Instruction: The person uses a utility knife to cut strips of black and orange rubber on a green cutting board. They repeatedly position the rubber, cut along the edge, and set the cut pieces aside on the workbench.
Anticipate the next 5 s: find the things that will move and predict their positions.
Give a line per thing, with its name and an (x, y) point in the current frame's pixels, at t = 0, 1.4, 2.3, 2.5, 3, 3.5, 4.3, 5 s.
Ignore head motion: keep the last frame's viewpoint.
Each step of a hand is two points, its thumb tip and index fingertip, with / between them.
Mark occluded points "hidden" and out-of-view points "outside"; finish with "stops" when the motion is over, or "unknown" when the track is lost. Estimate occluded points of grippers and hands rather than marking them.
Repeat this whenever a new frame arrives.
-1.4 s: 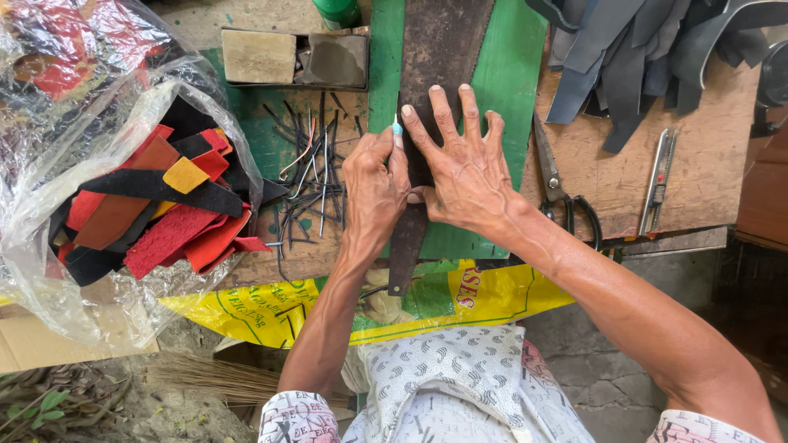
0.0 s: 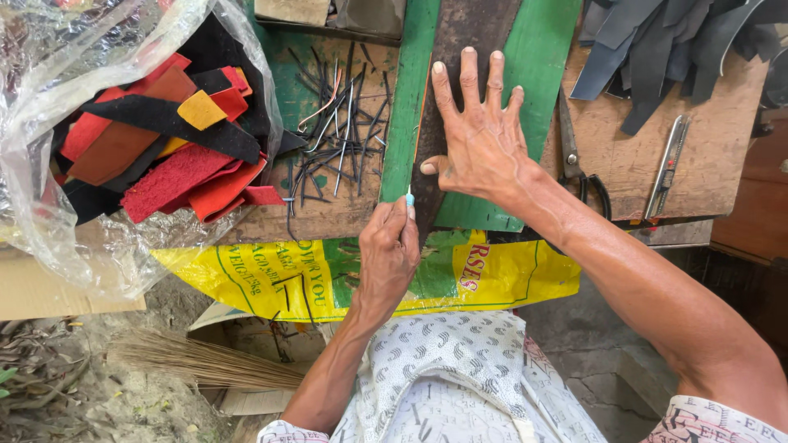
utility knife with light blue handle: (409, 201) (416, 168) (413, 185) (413, 189) (412, 197) (390, 174) (424, 82) (420, 113)
left hand: (410, 212)/(412, 200) (415, 181)/(418, 170) (412, 200)/(414, 184) (412, 206)/(415, 189) (409, 225)/(410, 199) (390, 186)/(391, 170) (425, 92)/(424, 85) (419, 125)/(422, 116)
right hand: (429, 174)/(442, 65) (433, 171)/(441, 63) (431, 171)/(442, 64) (431, 171)/(442, 63) (431, 170)/(443, 61) (433, 158)/(441, 55) (439, 156)/(437, 59) (441, 155)/(437, 62)

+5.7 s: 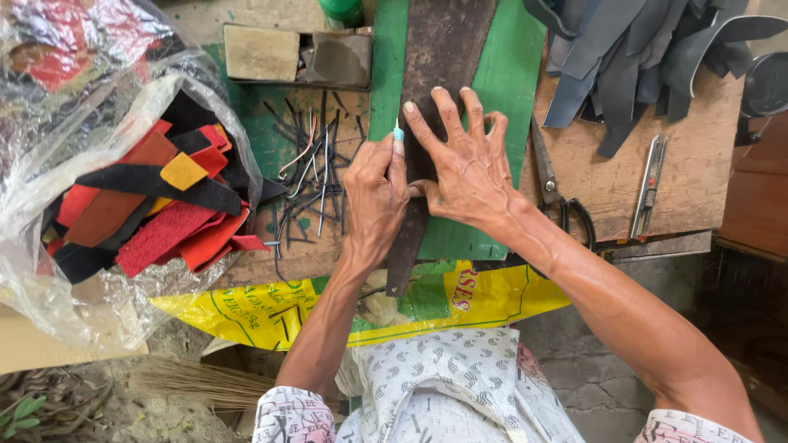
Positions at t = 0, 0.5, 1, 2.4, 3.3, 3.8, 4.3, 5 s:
utility knife with light blue handle: (398, 135) (398, 129) (398, 144) (401, 144) (390, 241) (397, 187) (395, 178) (395, 216)
left hand: (397, 147)/(397, 133) (399, 139)/(401, 127) (397, 154)/(401, 149) (401, 150)/(403, 150) (389, 249)/(393, 235) (396, 198)/(396, 185) (395, 187)/(395, 175) (394, 237)/(397, 224)

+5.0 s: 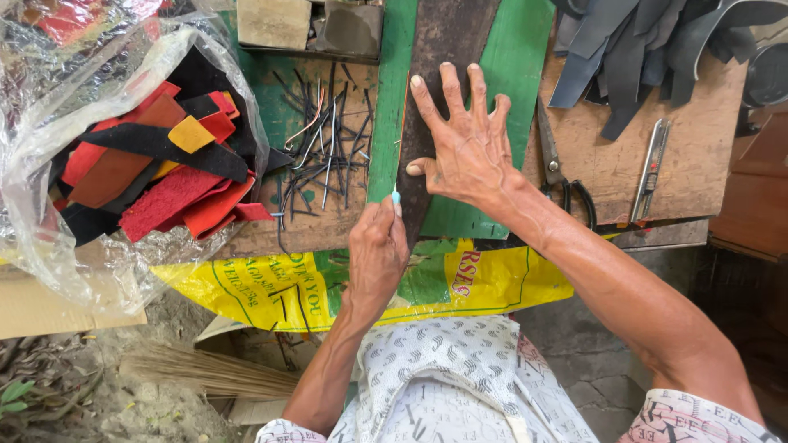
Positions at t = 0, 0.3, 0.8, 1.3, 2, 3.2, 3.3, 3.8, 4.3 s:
utility knife with light blue handle: (395, 198) (392, 233) (374, 160) (401, 107) (397, 165) (269, 232) (279, 234) (372, 218) (335, 269)
rusty handsaw blade: (442, 68) (442, 68) (442, 68) (442, 68) (442, 68) (388, 116) (395, 122) (481, 94) (481, 94)
orange rubber strip: hidden hidden hidden hidden hidden (402, 148) (396, 170) (480, 202) (465, 121)
left hand: (394, 219)/(398, 205) (391, 245)/(394, 226) (371, 166)/(373, 157) (401, 116)/(403, 107) (399, 176)/(401, 171) (299, 229)/(280, 209) (309, 233)/(292, 213) (400, 217)/(381, 205) (378, 262)/(362, 246)
right hand: (417, 175)/(416, 81) (415, 174)/(417, 83) (414, 176)/(413, 87) (421, 169)/(413, 84) (420, 169)/(415, 84) (405, 130)/(408, 95) (416, 135)/(422, 116) (493, 164)/(500, 147) (482, 83)/(501, 54)

